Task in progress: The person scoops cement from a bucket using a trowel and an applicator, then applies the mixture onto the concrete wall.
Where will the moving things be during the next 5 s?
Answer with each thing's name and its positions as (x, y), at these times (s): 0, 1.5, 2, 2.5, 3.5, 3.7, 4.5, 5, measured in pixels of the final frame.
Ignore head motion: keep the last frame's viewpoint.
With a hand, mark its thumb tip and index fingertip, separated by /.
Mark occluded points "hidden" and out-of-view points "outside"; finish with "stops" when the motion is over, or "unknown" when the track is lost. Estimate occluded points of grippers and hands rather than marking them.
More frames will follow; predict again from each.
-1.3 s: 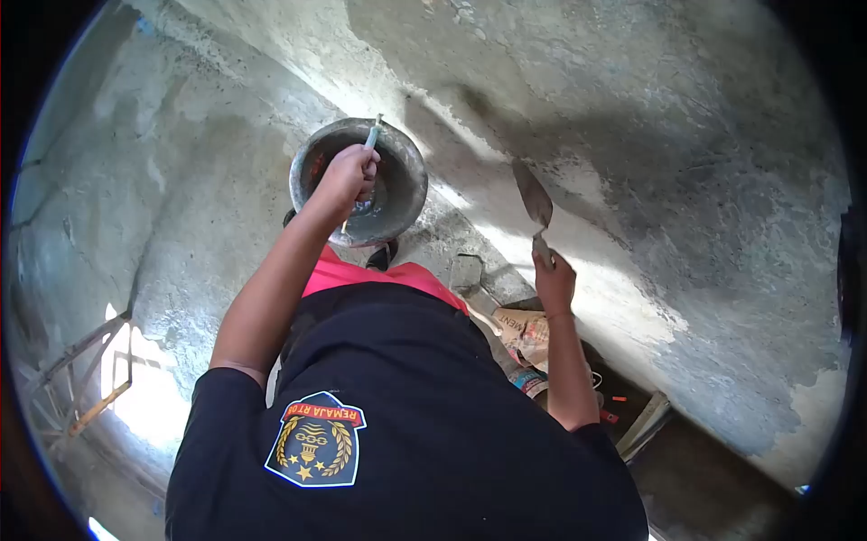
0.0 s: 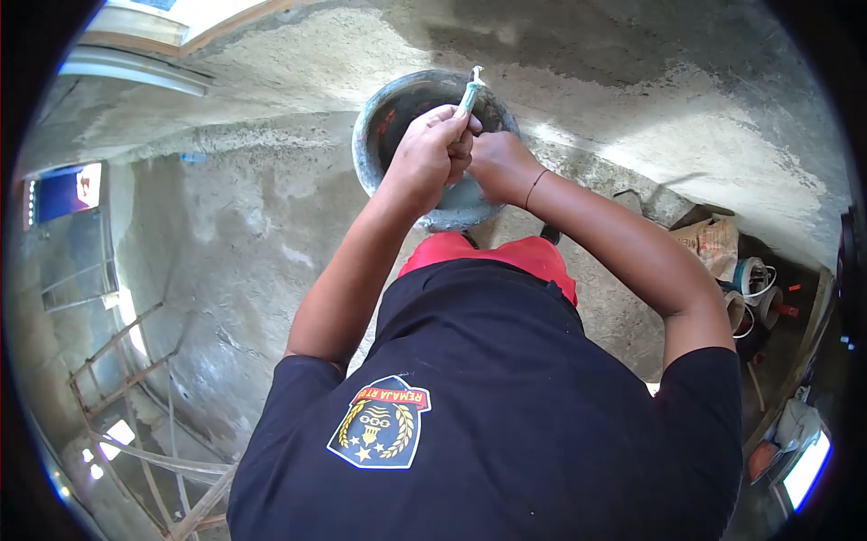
grey cement bucket with handle: (436, 149) (564, 127) (577, 130) (586, 134) (558, 132) (560, 131) (558, 136) (546, 142)
pointed metal trowel: hidden (599, 177) (619, 168) (657, 131) (659, 125) (653, 115) (662, 112) (664, 112)
left hand: (463, 112)/(476, 128) (535, 87)/(548, 99) (560, 97)/(569, 108) (569, 109)/(579, 117) (544, 112)/(554, 117) (548, 110)/(557, 115) (542, 115)/(552, 121) unknown
right hand: (481, 173)/(479, 172) (647, 225)/(653, 204) (660, 216)/(664, 197) (679, 183)/(683, 168) (682, 173)/(683, 164) (680, 163)/(681, 153) (692, 161)/(692, 153) (695, 161)/(697, 151)

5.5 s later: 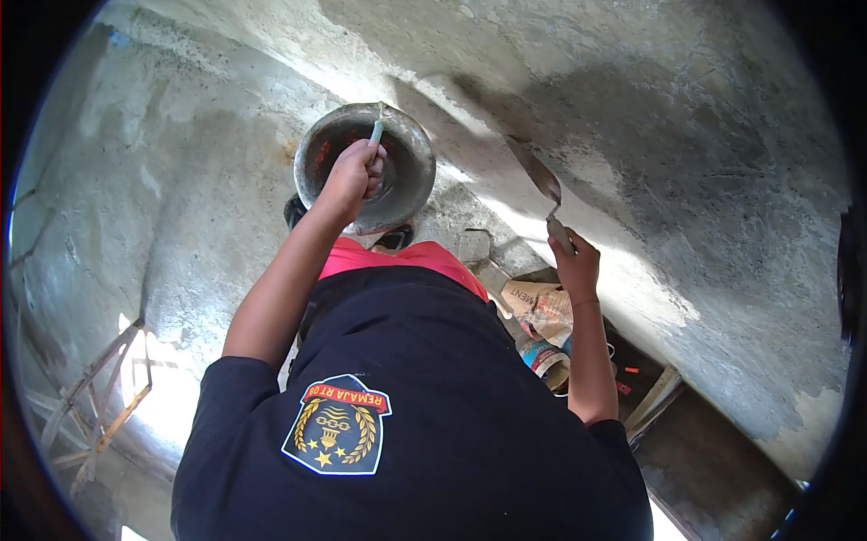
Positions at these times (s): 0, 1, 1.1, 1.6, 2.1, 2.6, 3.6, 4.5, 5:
grey cement bucket with handle: (370, 169) (348, 174) (347, 175) (351, 173) (349, 171) (352, 170) (362, 173) (297, 156) (220, 152)
pointed metal trowel: (543, 179) (543, 178) (540, 178) (538, 174) (540, 180) (547, 194) (531, 179) (400, 147) (285, 153)
left hand: (374, 144)/(382, 154) (359, 148)/(366, 158) (359, 148)/(366, 158) (365, 148)/(372, 158) (362, 147)/(368, 156) (357, 148)/(366, 157) (360, 151)/(367, 160) (301, 108)/(312, 121) (239, 94)/(255, 112)
right hand: (552, 239)/(563, 229) (549, 237)/(560, 229) (547, 240)/(557, 232) (540, 234)/(553, 226) (543, 241)/(557, 233) (543, 254)/(550, 249) (547, 234)/(554, 228) (452, 211)/(457, 189) (315, 164)/(318, 167)

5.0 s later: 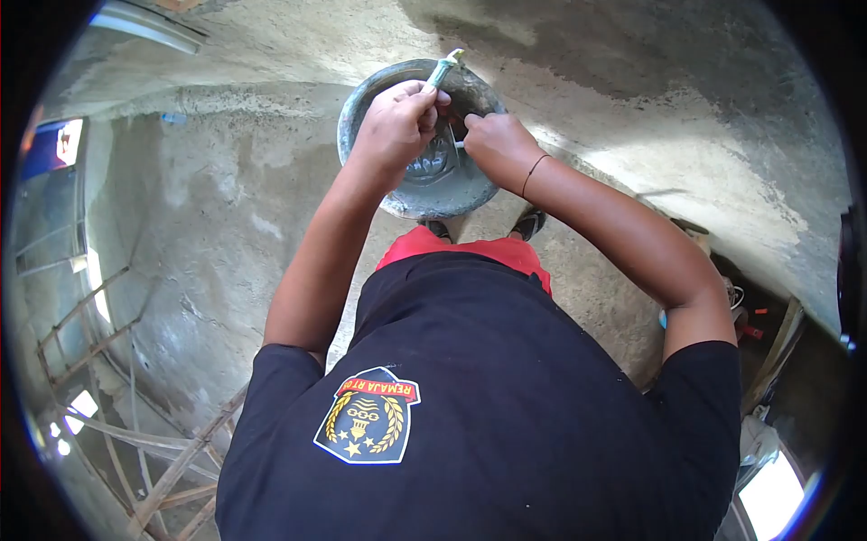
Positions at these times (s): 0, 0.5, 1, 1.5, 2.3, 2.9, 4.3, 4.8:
grey cement bucket with handle: (423, 138) (409, 145) (427, 138) (446, 119) (454, 130) (463, 121) (476, 112) (478, 113)
pointed metal trowel: (454, 143) (431, 167) (410, 116) (505, 158) (518, 171) (534, 162) (581, 95) (581, 96)
left hand: (431, 86)/(449, 100) (436, 109)/(454, 123) (378, 94)/(401, 103) (391, 64)/(415, 73) (416, 84)/(433, 92) (434, 81)/(448, 88) (446, 94)/(457, 96) (452, 97)/(461, 99)
right hand: (486, 148)/(488, 150) (464, 176)/(463, 171) (469, 152)/(462, 131) (556, 220)/(564, 197) (561, 236)/(572, 213) (566, 220)/(578, 204) (601, 140)/(606, 132) (604, 141)/(609, 133)

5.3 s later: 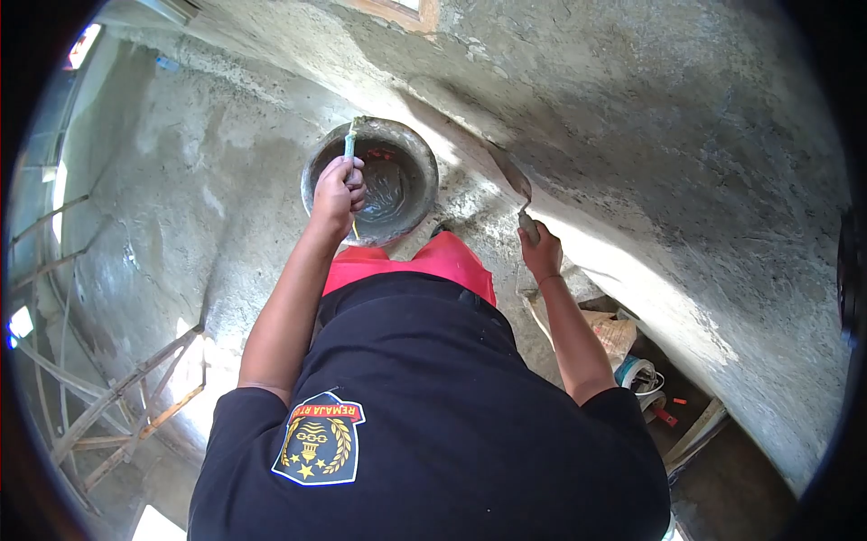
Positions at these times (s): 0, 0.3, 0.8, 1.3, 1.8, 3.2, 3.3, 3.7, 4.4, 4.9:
grey cement bucket with handle: (371, 183) (368, 185) (365, 190) (357, 196) (350, 196) (259, 227) (255, 227) (249, 227) (243, 221) (230, 217)
pointed metal trowel: (516, 177) (522, 170) (515, 175) (518, 168) (523, 175) (513, 184) (504, 174) (505, 182) (340, 197) (303, 194)
left hand: (351, 161)/(358, 164) (350, 161)/(357, 164) (343, 169)/(351, 173) (335, 174)/(343, 177) (327, 174)/(336, 177) (253, 199)/(260, 203) (250, 200)/(258, 204) (245, 201)/(253, 205) (241, 190)/(251, 197) (231, 186)/(245, 192)
right hand: (521, 231)/(531, 222) (525, 226)/(537, 218) (523, 229)/(533, 221) (524, 222)/(536, 214) (529, 231)/(542, 224) (519, 237)/(533, 235) (515, 228)/(529, 223) (518, 236)/(535, 230) (393, 237)/(398, 215) (325, 183)/(330, 182)

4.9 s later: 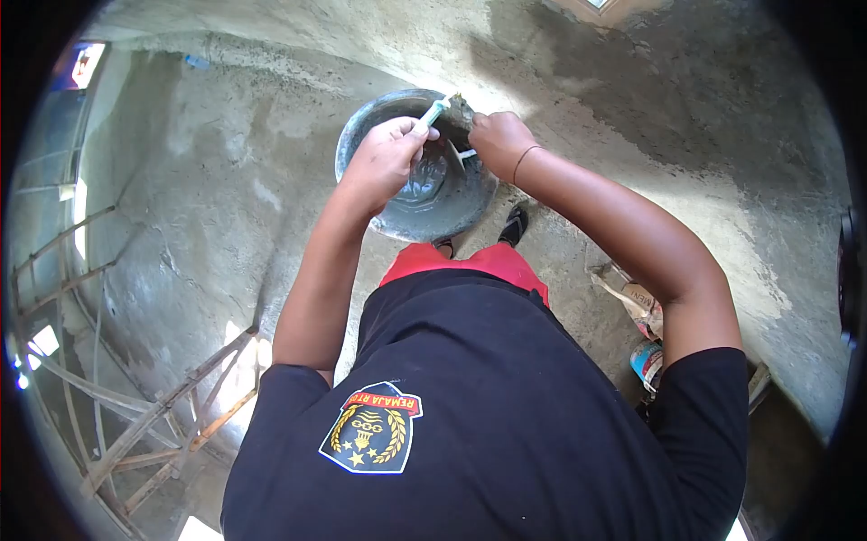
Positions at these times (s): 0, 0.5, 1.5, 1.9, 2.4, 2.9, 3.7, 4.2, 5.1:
grey cement bucket with handle: (417, 165) (442, 171) (446, 139) (468, 144) (482, 140) (512, 139) (549, 152) (530, 159) (508, 155)
pointed metal trowel: (459, 157) (474, 194) (517, 174) (524, 173) (531, 180) (548, 188) (611, 160) (598, 129) (601, 139)
left hand: (428, 128)/(439, 139) (463, 124)/(476, 134) (423, 80)/(446, 94) (438, 89)/(460, 100) (468, 91)/(486, 106) (497, 104)/(509, 114) (531, 134)/(540, 143) (515, 141)/(525, 149) (492, 136)/(502, 142)
right hand: (488, 146)/(490, 147) (533, 186)/(528, 182) (560, 236)/(568, 211) (563, 238)/(572, 214) (569, 239)/(577, 217) (582, 238)/(592, 218) (617, 205)/(625, 195) (611, 179)/(618, 171) (615, 182)/(622, 178)

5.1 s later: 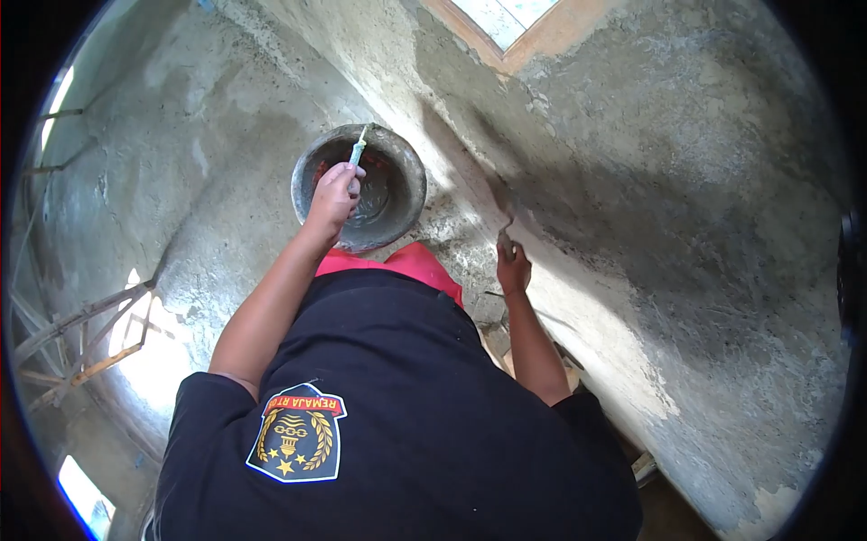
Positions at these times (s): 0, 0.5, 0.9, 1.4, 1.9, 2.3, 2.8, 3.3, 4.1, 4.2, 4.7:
grey cement bucket with handle: (363, 188) (354, 186) (345, 188) (340, 187) (338, 194) (332, 199) (331, 205) (321, 211) (267, 195) (257, 190) (254, 174)
pointed metal trowel: (500, 197) (501, 190) (494, 193) (497, 189) (502, 183) (487, 198) (494, 212) (487, 196) (329, 193) (318, 185) (308, 190)
left hand: (353, 165)/(362, 173) (347, 165)/(357, 174) (336, 167)/(346, 176) (333, 166)/(343, 175) (333, 171)/(343, 179) (325, 178)/(335, 187) (325, 183)/(333, 194) (312, 190)/(323, 200) (270, 152)/(280, 162) (263, 147)/(275, 155) (273, 134)/(285, 150)
right hand: (498, 244)/(510, 242) (496, 234)/(508, 232) (491, 241)/(502, 238) (493, 236)/(503, 236) (498, 237)/(512, 234) (484, 247)/(498, 245) (492, 256)/(504, 257) (483, 241)/(496, 241) (387, 231)/(391, 210) (371, 204)/(374, 197) (345, 203)/(347, 204)

